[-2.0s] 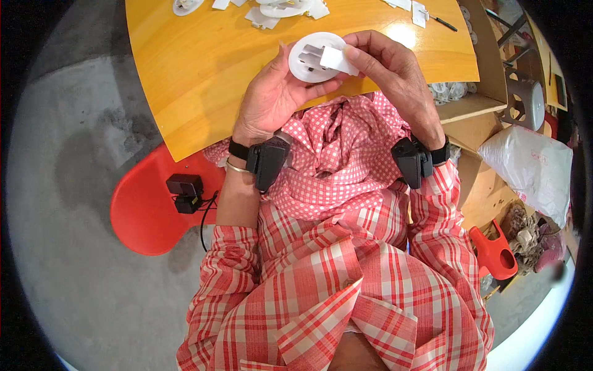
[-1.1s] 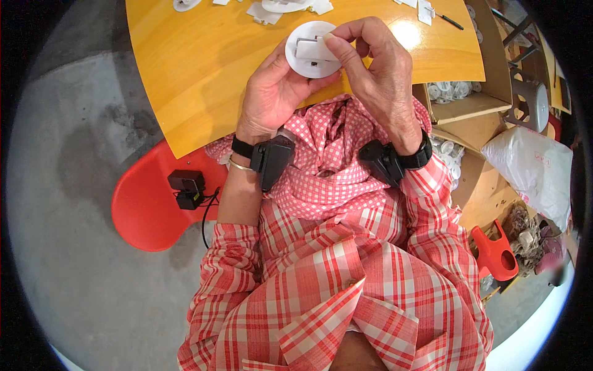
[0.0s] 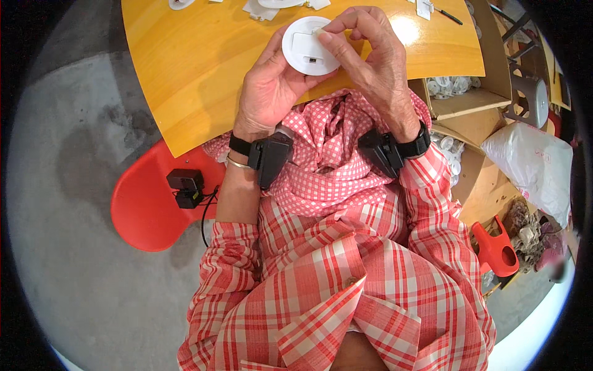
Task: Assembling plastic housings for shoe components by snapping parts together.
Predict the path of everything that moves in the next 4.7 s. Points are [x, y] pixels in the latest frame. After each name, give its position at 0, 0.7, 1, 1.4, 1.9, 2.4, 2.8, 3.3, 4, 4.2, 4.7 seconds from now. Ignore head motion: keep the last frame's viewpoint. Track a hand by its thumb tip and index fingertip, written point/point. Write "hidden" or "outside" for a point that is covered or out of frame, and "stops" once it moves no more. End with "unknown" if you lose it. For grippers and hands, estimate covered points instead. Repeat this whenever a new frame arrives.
white round plastic housing: [311, 45] [323, 44] [326, 44] [320, 44] [319, 43] [318, 41] [316, 40] [482, 108] [424, 155] hidden hidden
white rectangular plastic cover: [310, 45] [322, 44] [325, 44] [321, 44] [319, 43] [318, 43] [317, 42] hidden hidden hidden hidden
left hand: [276, 40]/[303, 24] [322, 50]/[323, 33] [320, 48]/[315, 30] [311, 38]/[317, 32] [322, 32]/[314, 31] [312, 31]/[313, 29] [308, 31]/[311, 24] outside outside outside outside
right hand: [324, 36]/[331, 28] [338, 33]/[344, 31] [328, 34]/[341, 35] [343, 33]/[341, 31] [330, 52]/[337, 31] [336, 48]/[333, 33] [330, 45]/[332, 32] [482, 120]/[480, 115] [411, 156]/[411, 161] [438, 142]/[438, 139] [397, 38]/[395, 26]

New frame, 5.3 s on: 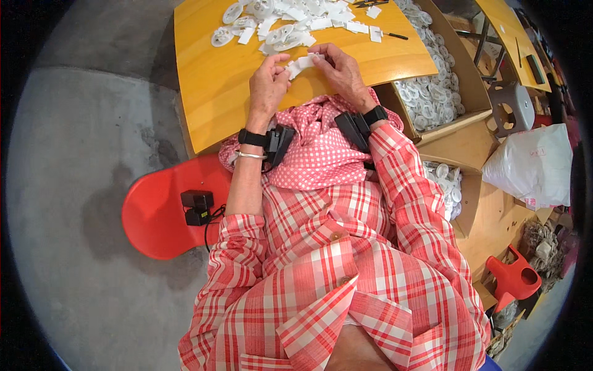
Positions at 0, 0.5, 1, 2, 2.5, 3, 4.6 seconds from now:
white round plastic housing: [280, 36] [280, 36] [291, 35] [305, 55] [303, 45] [302, 50] [304, 61]
white rectangular plastic cover: [306, 62] [310, 55] [311, 55] [327, 45] [335, 41] [335, 40] [322, 52]
white rectangular plastic cover: [292, 70] [271, 60] stops
left hand: [288, 72]/[289, 60] [272, 54]/[263, 46] [290, 47]/[281, 30] [290, 52]/[285, 37] [307, 47]/[299, 28] [297, 52]/[293, 51] [281, 53]/[303, 48]
right hand: [316, 58]/[312, 51] [320, 60]/[314, 44] [320, 61]/[314, 46] [334, 52]/[328, 49] [343, 49]/[337, 39] [343, 47]/[337, 39] [328, 53]/[326, 49]

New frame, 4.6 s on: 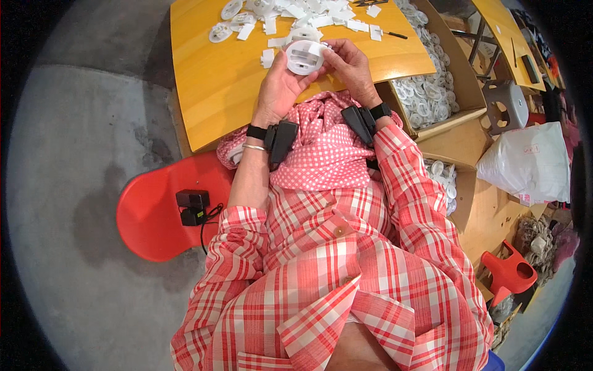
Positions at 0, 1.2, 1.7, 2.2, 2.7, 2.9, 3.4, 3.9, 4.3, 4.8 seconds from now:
white round plastic housing: [304, 57] [304, 55] [304, 55] [305, 55] [307, 59] [310, 58] [319, 60] [305, 58] stops
white rectangular plastic cover: [320, 49] [301, 53] [302, 54] [303, 53] [306, 59] [309, 58] [318, 60] [306, 59] stops
left hand: [279, 49]/[301, 45] [278, 51]/[303, 44] [278, 49]/[302, 44] [278, 50]/[301, 44] [282, 51]/[302, 44] [305, 59]/[305, 45] [317, 63]/[315, 52] [299, 56]/[305, 55] [304, 52]/[304, 53] [303, 53]/[299, 52]
right hand: [326, 50]/[324, 46] [313, 51]/[316, 47] [312, 51]/[316, 49] [313, 54]/[315, 50] [313, 59]/[323, 52] [318, 56]/[325, 51] [320, 52]/[329, 49] [327, 52]/[322, 51] [318, 60]/[318, 52] [314, 63]/[320, 56]

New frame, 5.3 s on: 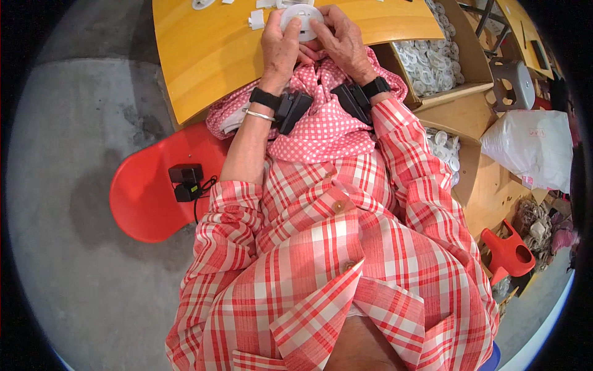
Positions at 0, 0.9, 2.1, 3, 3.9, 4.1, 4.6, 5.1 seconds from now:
white round plastic housing: [295, 1] hidden [297, 2] [291, 21] [271, 38] [259, 40] [232, 43] [241, 36]
left hand: [299, 21]/[297, 13] [282, 16]/[302, 20] [311, 14]/outside [292, 33]/[284, 11] [238, 28]/[257, 24] [250, 40]/[265, 37] [208, 49]/[232, 37] [215, 43]/[240, 31]
right hand: [314, 21]/[312, 16] [327, 20]/[318, 16] [406, 168]/[406, 169] [382, 26]/[382, 16] [289, 33]/[292, 34] [280, 36]/[281, 35] [281, 23]/[277, 15] [285, 47]/[280, 26]

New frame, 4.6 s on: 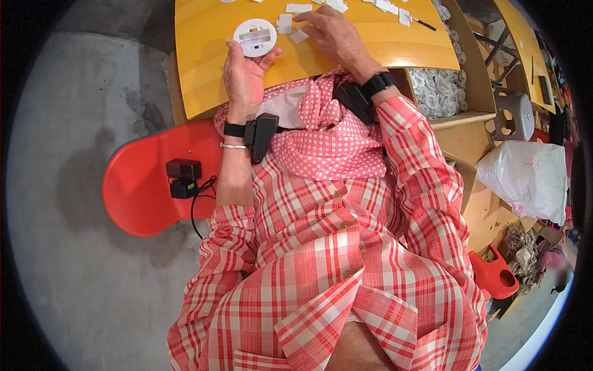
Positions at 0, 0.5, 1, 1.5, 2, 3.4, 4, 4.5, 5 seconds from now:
white round plastic housing: [255, 38] [265, 33] [278, 25] [313, 31] [314, 32] [316, 33] stops
white rectangular plastic cover: [299, 36] [298, 36] [308, 69] [350, 48] [358, 48] [327, 35] [323, 36] [323, 40] [327, 37]
left hand: [228, 41]/[253, 33] [237, 35]/[263, 28] [254, 25]/[278, 20] [277, 25]/[309, 24] [283, 24]/[311, 25] [283, 25]/[315, 23] [284, 27]/[314, 26] [285, 28]/[314, 30] [306, 31]/[313, 21]
right hand: [306, 27]/[302, 19] [305, 51]/[304, 30] [319, 77]/[313, 61] [358, 45]/[357, 37] [361, 46]/[364, 42] [329, 24]/[334, 20] [328, 25]/[333, 22] [327, 29]/[331, 27] [332, 35]/[339, 25]

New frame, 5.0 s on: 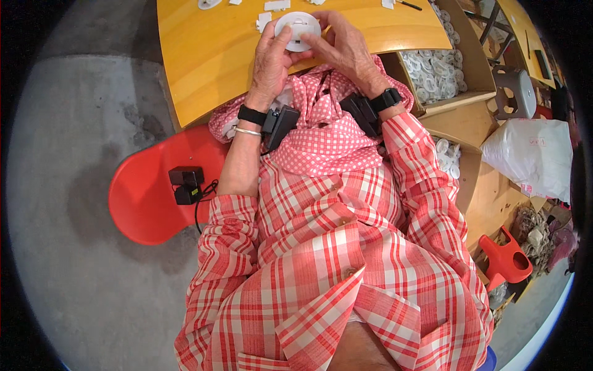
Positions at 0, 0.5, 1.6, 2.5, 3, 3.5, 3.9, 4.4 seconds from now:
left hand: [286, 28]/[293, 18] [303, 36]/[301, 26] [300, 24]/[303, 28] [303, 32]/[303, 22] [306, 34]/[301, 20] stops

